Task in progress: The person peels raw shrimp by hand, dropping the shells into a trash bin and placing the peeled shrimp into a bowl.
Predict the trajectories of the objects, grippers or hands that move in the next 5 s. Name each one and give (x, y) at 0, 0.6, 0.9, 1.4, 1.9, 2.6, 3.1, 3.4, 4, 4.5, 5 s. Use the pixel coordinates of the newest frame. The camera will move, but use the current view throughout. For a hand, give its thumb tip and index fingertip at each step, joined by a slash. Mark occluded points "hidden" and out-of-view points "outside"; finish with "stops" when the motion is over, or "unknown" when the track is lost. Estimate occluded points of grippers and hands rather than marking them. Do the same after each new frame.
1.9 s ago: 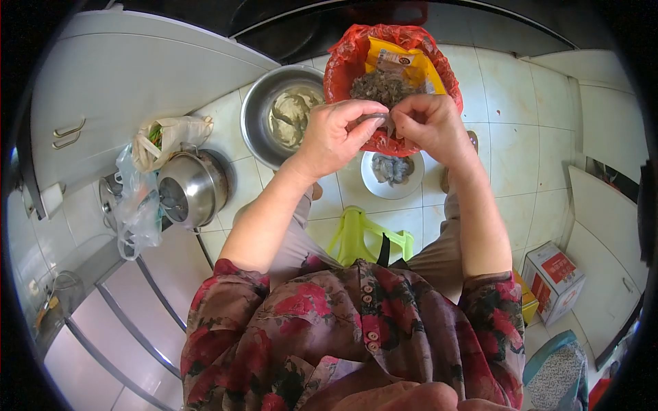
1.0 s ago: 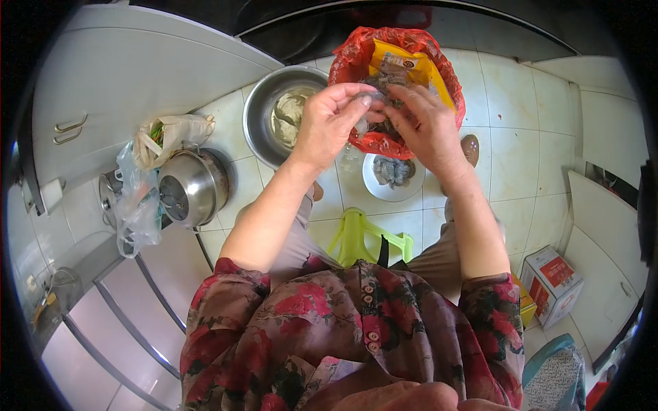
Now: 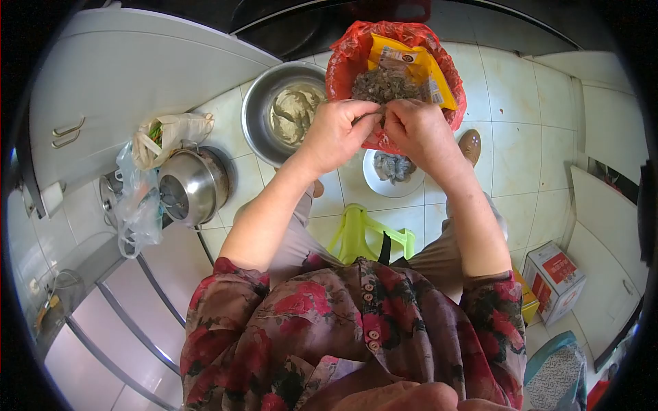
raw grey shrimp: (376, 113) (356, 125) (351, 114) (371, 118) (375, 115) (391, 103) (399, 103) (386, 110) (379, 114) (371, 117) hidden
left hand: (374, 117)/(379, 114) (365, 96)/(376, 88) (348, 84)/(362, 73) (372, 89)/(384, 74) (373, 81)/(374, 100) (386, 114)/(399, 99) (384, 106)/(395, 89) (381, 115)/(392, 112) (381, 113)/(377, 131) (371, 97)/(381, 128) (400, 165)/(397, 154)
right hand: (389, 122)/(393, 121) (405, 101)/(400, 101) (408, 96)/(409, 87) (378, 120)/(375, 121) (383, 128)/(380, 112) (409, 101)/(404, 119) (392, 112)/(391, 109) (389, 120)/(389, 110) (390, 123)/(386, 112) (422, 91)/(419, 68) (418, 113)/(416, 113)

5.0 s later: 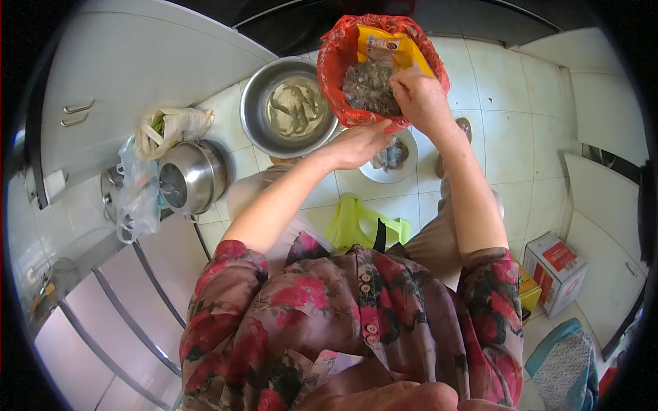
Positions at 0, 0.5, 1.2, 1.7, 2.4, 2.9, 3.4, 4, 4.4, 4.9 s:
raw grey shrimp: hidden hidden hidden (292, 101) (286, 60) (370, 76) (368, 68) (371, 81) (380, 75) (375, 72)
left hand: (386, 138)/(384, 130) (280, 95)/(287, 92) (322, 109)/(319, 107) (293, 106)/(293, 104) (289, 69)/(296, 73) (369, 57)/(377, 88) (371, 74)/(374, 77) (374, 91)/(371, 89) (377, 84)/(377, 71) (371, 80)/(372, 68)
right hand: (397, 84)/(396, 85) (380, 97)/(377, 88) (375, 90)/(372, 85) (357, 87)/(354, 81) (384, 83)/(372, 57) (390, 85)/(383, 66) (386, 73)/(382, 56) (387, 90)/(394, 87) (392, 73)/(396, 85) (389, 70)/(396, 74)

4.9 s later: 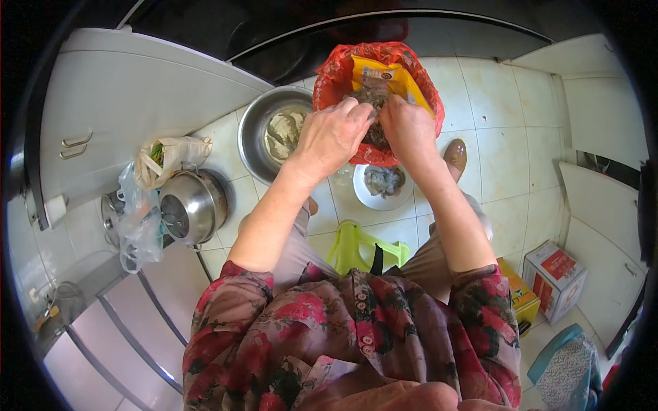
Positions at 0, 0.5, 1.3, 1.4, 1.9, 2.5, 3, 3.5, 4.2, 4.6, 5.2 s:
raw grey shrimp: (371, 113) (369, 115) (356, 108) (355, 107) (362, 112) (361, 114) (358, 115) (359, 115) (356, 115) (353, 115) (341, 112)
left hand: (368, 124)/(368, 110) (366, 123)/(363, 112) (349, 117)/(352, 102) (347, 116)/(353, 101) (350, 122)/(361, 103) (351, 124)/(361, 105) (348, 125)/(360, 106) (350, 124)/(360, 106) (345, 124)/(354, 106) (342, 125)/(351, 107) (331, 123)/(339, 104)
right hand: (385, 109)/(391, 112) (388, 114)/(390, 113) (400, 105)/(394, 92) (399, 101)/(391, 88) (378, 116)/(375, 107) (379, 120)/(378, 113) (374, 122)/(373, 111) (374, 118)/(373, 110) (380, 121)/(378, 115) (379, 119)/(377, 113) (384, 114)/(381, 108)

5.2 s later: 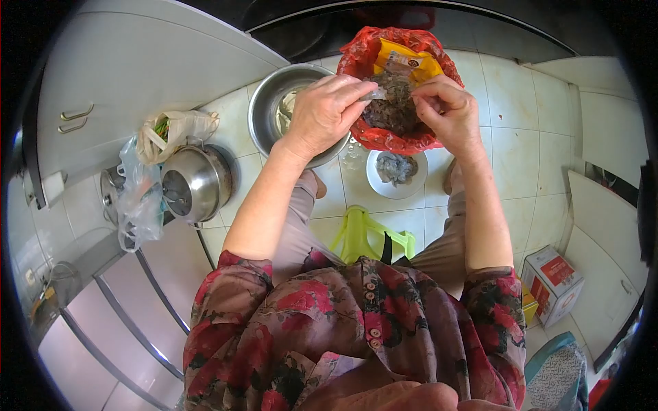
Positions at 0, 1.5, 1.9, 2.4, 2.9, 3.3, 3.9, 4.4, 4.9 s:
raw grey shrimp: (374, 95) (395, 118) (395, 118) (383, 131) (380, 147) (416, 121) (428, 131) (416, 123) (412, 116)
left hand: (362, 104)/(372, 86) (376, 124)/(366, 83) (387, 123)/(396, 114) (384, 121)/(387, 134) (387, 139)/(384, 154) (421, 107)/(409, 125) (423, 99)/(417, 121) (418, 91)/(405, 104) (409, 114)/(410, 103)
right hand: (418, 102)/(416, 95) (410, 128)/(404, 136) (415, 120)/(405, 122) (388, 135)/(395, 134) (392, 158)/(389, 158) (424, 125)/(426, 126) (427, 119)/(427, 122) (422, 109)/(417, 109) (423, 106)/(419, 108)

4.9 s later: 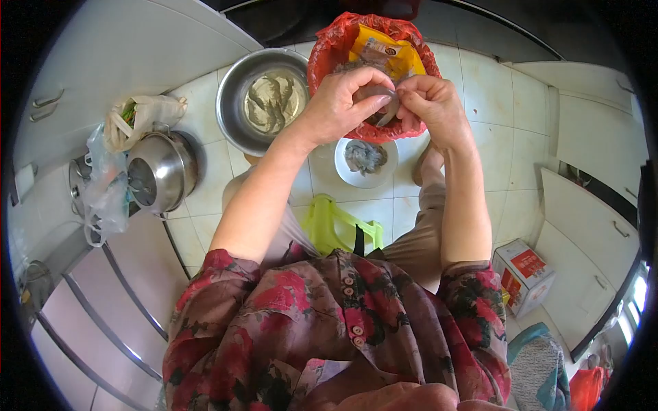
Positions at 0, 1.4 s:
raw grey shrimp: (389, 103) (364, 78)
left hand: (385, 100)/(387, 89) (361, 69)/(368, 62)
right hand: (401, 94)/(396, 95) (403, 78)/(403, 67)

